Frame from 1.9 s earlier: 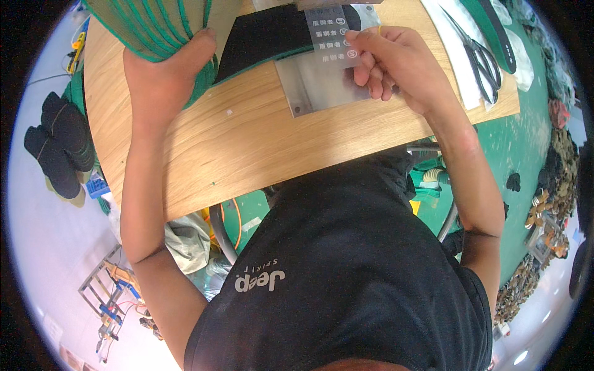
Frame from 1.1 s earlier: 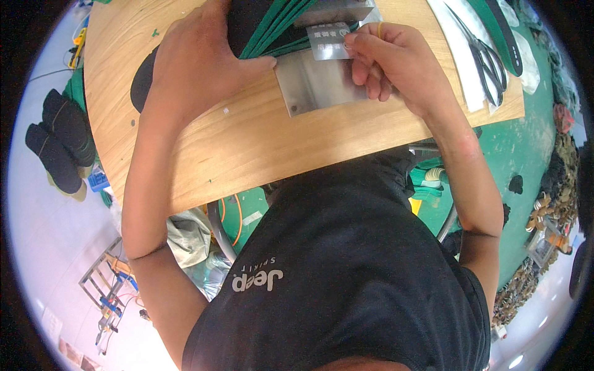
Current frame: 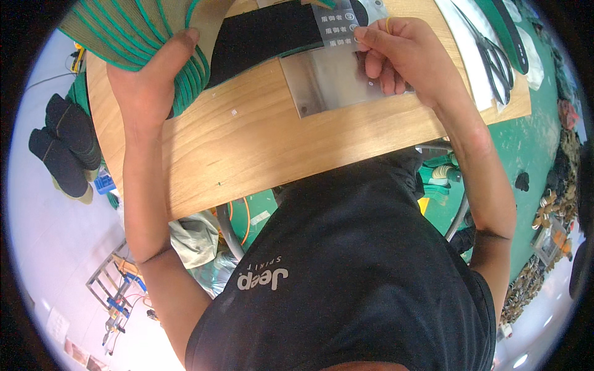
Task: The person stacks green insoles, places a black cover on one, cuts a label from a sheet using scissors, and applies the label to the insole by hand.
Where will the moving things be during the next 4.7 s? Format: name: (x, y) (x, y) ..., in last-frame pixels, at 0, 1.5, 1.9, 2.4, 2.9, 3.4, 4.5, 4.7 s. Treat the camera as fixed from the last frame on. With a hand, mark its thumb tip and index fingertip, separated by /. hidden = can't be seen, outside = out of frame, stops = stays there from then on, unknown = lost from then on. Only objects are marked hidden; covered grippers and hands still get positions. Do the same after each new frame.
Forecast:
stack of green and black insoles: (186, 42) (252, 29) (185, 37) (180, 49) stops
translucent label strip: (338, 26) (393, 15) (340, 21) (337, 22) (332, 22) stops
left hand: (185, 32)/(162, 13) (260, 55)/(236, 21) (184, 38)/(166, 27) (172, 41)/(147, 17) (173, 41)/(148, 16) (172, 40)/(148, 17) (171, 38)/(147, 9) (172, 38)/(148, 9)
right hand: (357, 30)/(365, 53) (412, 26)/(402, 37) (359, 29)/(369, 49) (357, 27)/(368, 49) (370, 20)/(374, 44) (371, 47)/(343, 24) (376, 51)/(355, 25) (391, 58)/(376, 36)

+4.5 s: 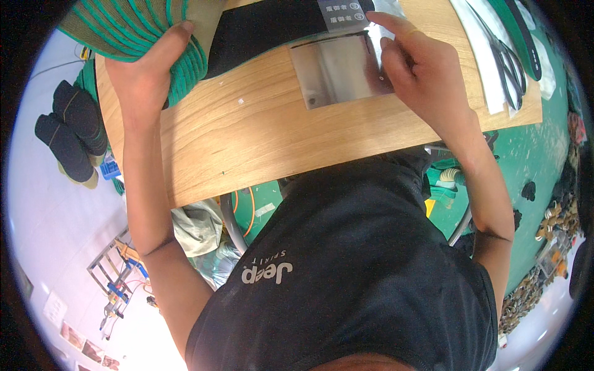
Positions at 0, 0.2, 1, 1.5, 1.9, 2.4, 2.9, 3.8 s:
stack of green and black insoles: (186, 39) (186, 39) (200, 33) (199, 57) (206, 69) (239, 62) (211, 67) (170, 99)
translucent label strip: (343, 14) (342, 14) (335, 23) (331, 29) (379, 19) hidden hidden hidden
left hand: (181, 25)/outside (181, 24)/outside (190, 26)/(168, 5) (183, 54)/(166, 38) (189, 71)/(166, 51) (228, 97)/(198, 31) (190, 128)/(162, 65) (140, 146)/(119, 112)
right hand: (389, 45)/(368, 18) (404, 53)/(389, 30) (407, 85)/(407, 51) (356, 69)/(351, 35) (392, 34)/(391, 25) (395, 111)/(382, 87) (436, 90)/(458, 48) unknown

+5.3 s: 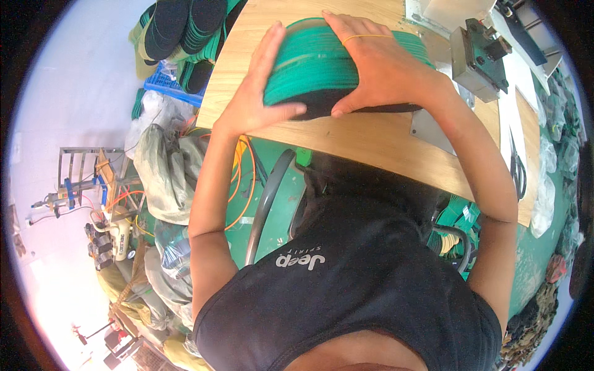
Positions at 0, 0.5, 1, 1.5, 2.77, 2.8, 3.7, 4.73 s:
stack of green and black insoles: (334, 82) (331, 84) (287, 273) (370, 294) (551, 220) (553, 221) (539, 198) hidden
stack of green and black insoles: (329, 45) (322, 48) (232, 205) (311, 220) (555, 211) (556, 214) (539, 196) hidden
yellow rubber band: (364, 36) (358, 27) (314, 153) (446, 180) (560, 216) (563, 218) hidden hidden
left hand: (304, 108)/(282, 29) (308, 102)/(279, 27) (299, 135)/(331, 132) (465, 150)/(473, 138) (529, 233)/(575, 178) (528, 237)/(578, 167) (551, 216)/(558, 168) (135, 37)/(122, 38)
right hand: (339, 91)/(326, 9) (337, 97)/(328, 16) (354, 271)/(267, 173) (407, 302)/(381, 190) unknown

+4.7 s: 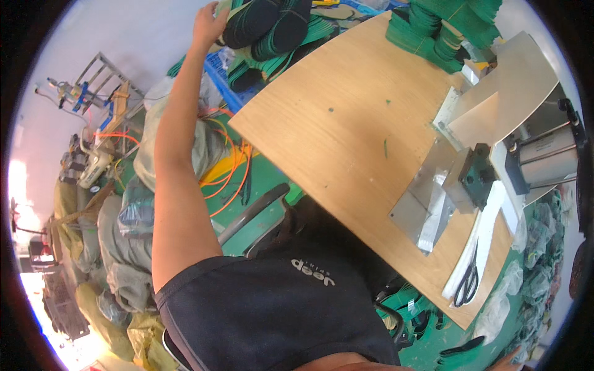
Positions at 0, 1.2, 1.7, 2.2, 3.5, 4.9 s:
stack of green and black insoles: (249, 22) (244, 22) (321, 48) (374, 154) (360, 156) (399, 204)
stack of green and tan insoles: hidden (228, 35) (318, 82) (380, 141) (321, 127) (371, 77)
left hand: (226, 9)/(216, 2) (264, 4)/(264, 7) (305, 77)/(365, 37) (339, 127)/(346, 85) (317, 138)/(330, 75) (380, 194)/(408, 198)
right hand: (514, 350)/(521, 359) (384, 244)/(398, 217) (336, 237)/(359, 197) (355, 185)/(404, 157) (353, 167)/(380, 123) (429, 231)/(414, 209)

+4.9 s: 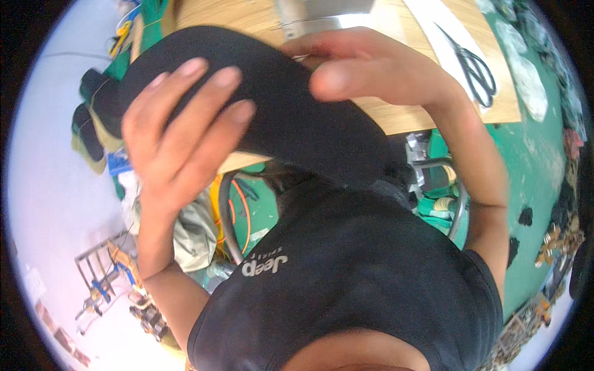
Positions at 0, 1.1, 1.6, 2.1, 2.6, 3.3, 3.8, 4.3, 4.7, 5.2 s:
stack of green and black insoles: (260, 102) (269, 102) (276, 95) (282, 96) (298, 91) (291, 89) (298, 90) (295, 83) (284, 64) (274, 49)
left hand: (227, 123)/(243, 93) (236, 136)/(216, 84) (236, 127)/(212, 84) (224, 109)/(208, 77) (179, 93)/(211, 66) (237, 141)/(217, 80) (234, 145)/(212, 81) (234, 130)/(191, 64) (231, 110)/(185, 52) (228, 91)/(186, 38)
right hand: (311, 86)/(297, 77) (340, 104)/(322, 42) (348, 102)/(335, 48) (358, 91)/(355, 52) (404, 52)/(374, 35) (375, 108)/(371, 52) (376, 110)/(379, 55) (380, 96)/(376, 49) (369, 66)/(363, 29) (358, 43)/(354, 12)

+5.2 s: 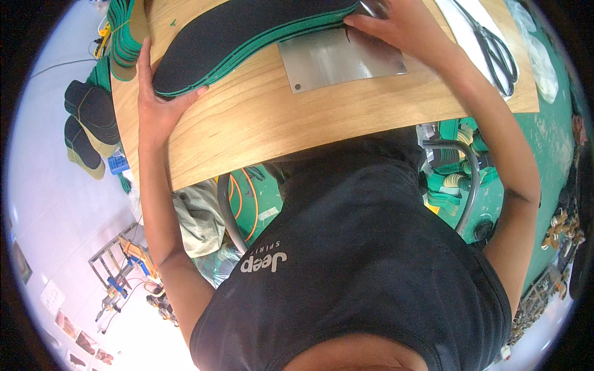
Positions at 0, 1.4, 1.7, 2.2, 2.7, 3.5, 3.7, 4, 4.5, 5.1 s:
translucent label strip: hidden hidden hidden hidden (405, 62) (435, 68) (399, 24) (425, 45) (418, 19) (424, 53)
black scissors: (494, 52) (494, 52) (494, 52) (494, 52) (494, 52) (494, 52) (490, 53) (483, 51) (472, 141) (450, 134)
left hand: (208, 85)/(152, 37) (210, 82)/(149, 35) (208, 82)/(149, 34) (137, 232)/(125, 231) (363, 73)/(374, 71) (410, 86)/(410, 79) (407, 66)/(405, 67) (413, 63)/(414, 63) (407, 21)/(406, 5) (411, 62)/(385, 5)
right hand: (356, 16)/outside (364, 16)/outside (366, 16)/outside (438, 58)/(444, 37) (442, 80)/(444, 69) (522, 47)/(521, 33) (505, 69)/(506, 51) (498, 61)/(499, 49) (483, 187)/(461, 145) (476, 185)/(440, 138)

